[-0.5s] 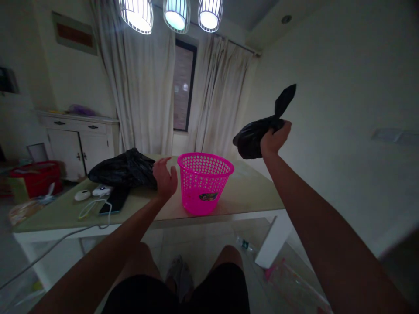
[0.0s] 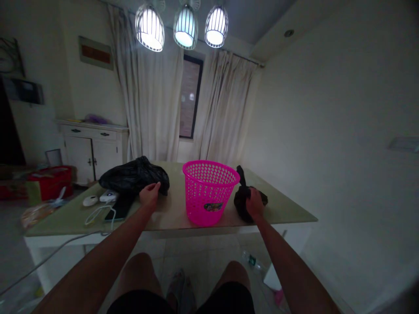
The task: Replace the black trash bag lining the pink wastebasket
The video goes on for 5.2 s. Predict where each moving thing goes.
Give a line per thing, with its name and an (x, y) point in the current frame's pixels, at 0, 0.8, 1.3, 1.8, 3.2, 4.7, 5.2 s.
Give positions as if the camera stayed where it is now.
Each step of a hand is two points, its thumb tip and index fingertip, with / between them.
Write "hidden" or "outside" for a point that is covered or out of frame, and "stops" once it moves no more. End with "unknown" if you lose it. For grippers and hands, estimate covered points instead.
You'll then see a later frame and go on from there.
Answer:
open black trash bag: (135, 177) (161, 131) (216, 105) (217, 159) (218, 164) (205, 181) (204, 182)
pink plastic wastebasket: (209, 193) (209, 193) (209, 193) (209, 193) (206, 197) (203, 202) (201, 208)
right hand: (250, 196)/(248, 189) (194, 171)/(205, 146) (251, 128)/(254, 120) (254, 157)/(252, 152) (250, 163)/(249, 160) (229, 193)/(225, 194) (224, 216)/(223, 210)

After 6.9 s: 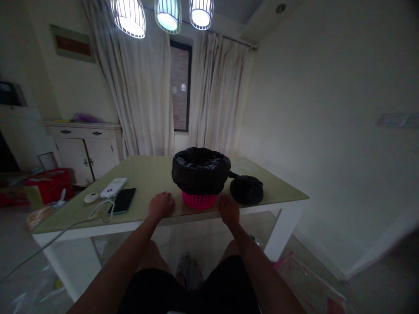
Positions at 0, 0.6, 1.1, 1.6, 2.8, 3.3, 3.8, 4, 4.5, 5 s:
open black trash bag: (201, 171) (201, 171) (201, 171) (201, 171) (201, 171) (201, 171) (201, 171) (201, 171) (202, 170) (204, 161)
left hand: (172, 198)/(170, 197) (172, 198)/(170, 198) (172, 198)/(170, 198) (171, 198)/(170, 198) (172, 198)/(171, 190) (175, 198)/(171, 187) (176, 200)/(173, 192) (165, 190)/(169, 189) (190, 170)/(191, 163) (207, 170)/(205, 176)
right hand: (222, 201)/(221, 195) (222, 200)/(221, 196) (222, 201)/(221, 196) (223, 201)/(221, 196) (223, 201)/(221, 196) (223, 201)/(221, 196) (223, 201)/(221, 196) (222, 201)/(221, 197) (229, 159)/(228, 164) (204, 128)/(207, 133)

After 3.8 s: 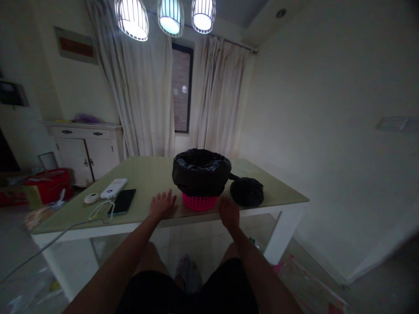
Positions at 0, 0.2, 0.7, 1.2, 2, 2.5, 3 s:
open black trash bag: (202, 173) (202, 173) (203, 172) (205, 163) (182, 129) (156, 152) (135, 170)
pink plastic wastebasket: (200, 197) (200, 197) (200, 197) (206, 191) (207, 183) stops
left hand: (175, 202)/(173, 193) (165, 192)/(169, 191) (191, 172)/(192, 164) (208, 172)/(206, 177) (152, 132)/(154, 126) unknown
right hand: (223, 203)/(222, 198) (222, 203)/(221, 199) (229, 160)/(229, 166) (205, 130)/(207, 135) (211, 63)/(205, 76) (203, 146)/(206, 145) (239, 147)/(240, 148)

